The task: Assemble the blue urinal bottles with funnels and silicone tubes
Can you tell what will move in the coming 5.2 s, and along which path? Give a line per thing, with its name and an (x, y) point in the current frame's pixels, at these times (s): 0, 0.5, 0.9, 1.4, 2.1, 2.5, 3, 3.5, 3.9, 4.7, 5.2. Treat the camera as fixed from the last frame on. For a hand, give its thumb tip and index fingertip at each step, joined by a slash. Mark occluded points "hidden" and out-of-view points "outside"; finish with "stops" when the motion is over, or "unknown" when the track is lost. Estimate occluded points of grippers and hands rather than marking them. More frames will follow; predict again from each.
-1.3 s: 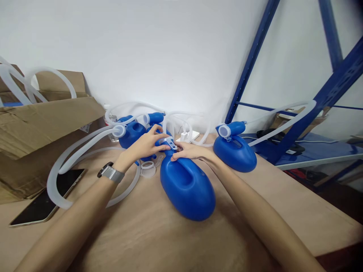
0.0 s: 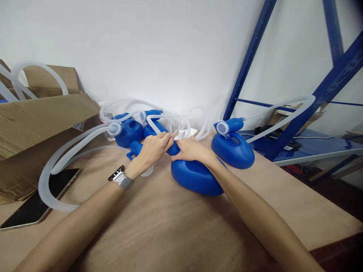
blue urinal bottle: (196, 174) (196, 172) (195, 168) (194, 169) (194, 171) (193, 171) (193, 172) (192, 171) (193, 170) (196, 169) (199, 167)
white plastic ring: hidden (166, 147) (166, 147) (169, 148) (168, 150) (166, 151) (167, 152) (166, 152) (168, 150) (172, 149) (176, 148)
translucent silicone tube with cap: (169, 121) (168, 122) (167, 121) (180, 121) stops
left hand: (172, 137)/(167, 144) (158, 125)/(157, 136) (154, 141)/(153, 137) (173, 154)/(163, 154) (171, 156)/(159, 154) (162, 159)/(160, 157) (159, 160)/(159, 160) (158, 160)/(159, 161) (160, 161)/(159, 160) (164, 159)/(165, 156) (166, 157)/(170, 158)
right hand: (171, 158)/(176, 151) (170, 161)/(174, 152) (166, 165)/(170, 152) (168, 163)/(175, 154) (169, 165)/(176, 156) (168, 166)/(174, 155) (168, 168)/(175, 158) (167, 168)/(174, 157) (169, 167)/(174, 157) (173, 163)/(175, 151) (177, 163)/(179, 151)

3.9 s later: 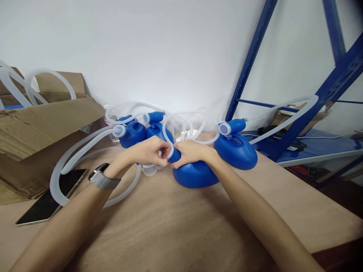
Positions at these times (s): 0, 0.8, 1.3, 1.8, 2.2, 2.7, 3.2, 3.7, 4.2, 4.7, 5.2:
blue urinal bottle: (195, 171) (199, 169) (202, 167) (204, 168) (204, 168) stops
blue funnel with handle: (140, 148) (140, 148) (140, 148) (140, 148) (140, 148) (140, 148) (140, 148) (147, 154) (149, 153) (164, 132) (179, 127)
white plastic ring: (171, 151) (174, 150) (179, 149) (182, 150) (182, 150) (165, 142) (152, 150) (141, 143) (141, 139) (145, 120) (147, 116)
left hand: (163, 161)/(162, 160) (167, 159)/(168, 157) (169, 157)/(172, 158) (172, 155)/(175, 160) (176, 158)/(175, 159) (168, 148)/(163, 151) (151, 154)/(149, 155) (152, 147)/(143, 149) (149, 143)/(135, 143) (163, 123)/(139, 130) (161, 114)/(162, 123)
right hand: (171, 167)/(177, 157) (176, 164)/(178, 152) (180, 163)/(181, 152) (184, 164)/(186, 154) (183, 164)/(185, 153) (177, 166)/(182, 152) (180, 164)/(183, 152) (181, 162)/(180, 150) (185, 159)/(182, 145) (165, 151)/(165, 112) (181, 140)/(177, 114)

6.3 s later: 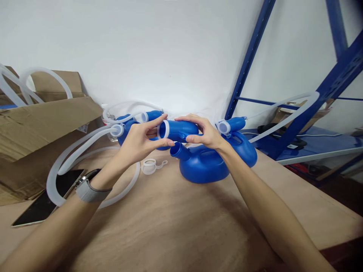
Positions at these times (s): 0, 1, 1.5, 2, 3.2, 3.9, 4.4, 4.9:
blue urinal bottle: (202, 164) (202, 164) (202, 164) (202, 164) (201, 166) (199, 168) (198, 170) (197, 171)
blue funnel with handle: (179, 131) (166, 134) (138, 146) (139, 141) (151, 150) stops
white plastic ring: (164, 129) (146, 134) (134, 151) (133, 144) hidden hidden hidden hidden
white plastic ring: (149, 162) (149, 162) (149, 162) (149, 162) (149, 162) (155, 152) (161, 143) (167, 151)
left hand: (177, 142)/(170, 115) (141, 101)/(166, 117) (138, 97)/(158, 120) (140, 100)/(152, 114) (151, 150)/(144, 148) unknown
right hand: (183, 141)/(175, 122) (168, 150)/(166, 123) (157, 161)/(152, 134) (157, 147)/(155, 132) (173, 159)/(175, 153) (178, 164)/(175, 148) (176, 167)/(176, 157) (174, 169)/(179, 159)

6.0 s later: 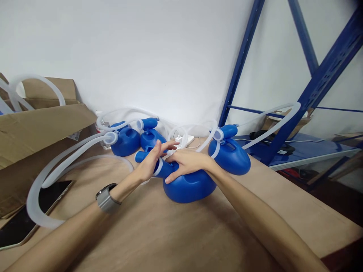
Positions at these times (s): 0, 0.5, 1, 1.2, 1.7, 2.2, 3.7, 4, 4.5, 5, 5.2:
blue urinal bottle: (189, 183) (196, 179) (205, 177) (209, 176) (203, 177) stops
white plastic ring: (158, 167) (177, 155) stops
translucent lid with strap: (143, 177) (143, 177) (145, 177) (136, 153) (132, 150) hidden (124, 134) (131, 140) (129, 145) (126, 140) (118, 136)
left hand: (161, 137)/(178, 144) (160, 154)/(162, 156) (143, 181)/(150, 171) (139, 159)/(141, 151) (137, 147)/(134, 151) unknown
right hand: (163, 182)/(173, 171) (177, 182)/(173, 169) unknown

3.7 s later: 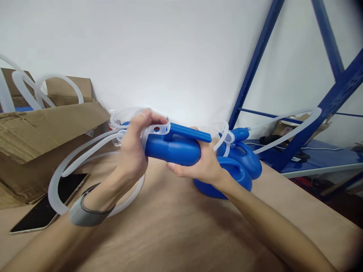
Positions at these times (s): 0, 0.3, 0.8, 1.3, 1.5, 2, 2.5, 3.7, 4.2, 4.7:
blue funnel with handle: (173, 147) (172, 148) (179, 153) (179, 140) (169, 137) (169, 138) (167, 145) (167, 146) (170, 143) (153, 146)
translucent lid with strap: (149, 134) (150, 140) (153, 145) (150, 140) (142, 135) (158, 133) (158, 139) (156, 142) (156, 139) (141, 138)
translucent silicone tube with cap: (218, 132) (218, 132) (218, 132) (218, 132) (218, 132) (218, 132) (218, 132) (218, 132) (218, 132) (202, 132)
left hand: (149, 109)/(165, 125) (163, 119)/(165, 131) (150, 113)/(170, 122) (136, 113)/(161, 110) (133, 107)/(161, 112) (166, 125)/(166, 132) (168, 135)/(164, 141) (170, 138)/(160, 143) (171, 148)/(167, 132) (155, 143)/(148, 138)
right hand: (165, 165)/(170, 129) (168, 166)/(169, 135) (172, 169)/(174, 138) (171, 162)/(169, 130) (165, 156)/(164, 124) (182, 145)/(177, 109) (173, 140)/(167, 132) (171, 139)/(165, 129) (179, 125)/(170, 126) (196, 156)/(189, 156)

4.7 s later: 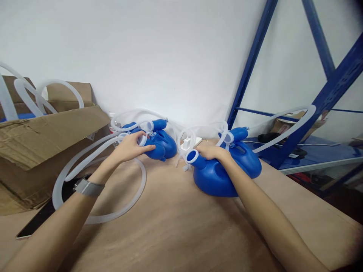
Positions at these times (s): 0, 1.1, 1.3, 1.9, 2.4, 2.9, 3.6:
blue funnel with handle: (154, 148) (157, 138) (156, 136) (157, 133) (157, 134) (159, 132) hidden
white plastic ring: hidden (139, 138) (137, 135) (137, 131) (136, 130) (133, 131) hidden
translucent lid with strap: (142, 141) (139, 137) (137, 134) (136, 130) (135, 129) (132, 129) hidden
translucent silicone tube with cap: (201, 132) (206, 133) (208, 132) (210, 131) (208, 132) (209, 133) (193, 125)
left hand: (156, 145)/(149, 140) (156, 134)/(147, 131) (154, 130)/(147, 130) (159, 130)/(147, 125) (163, 141)/(148, 124) (165, 139)/(144, 123) unknown
right hand: (197, 156)/(189, 156) (186, 147)/(180, 139) (183, 145)/(185, 139) (183, 142)/(184, 140) (181, 146)/(181, 143) (182, 142)/(179, 142) (190, 128)/(187, 127)

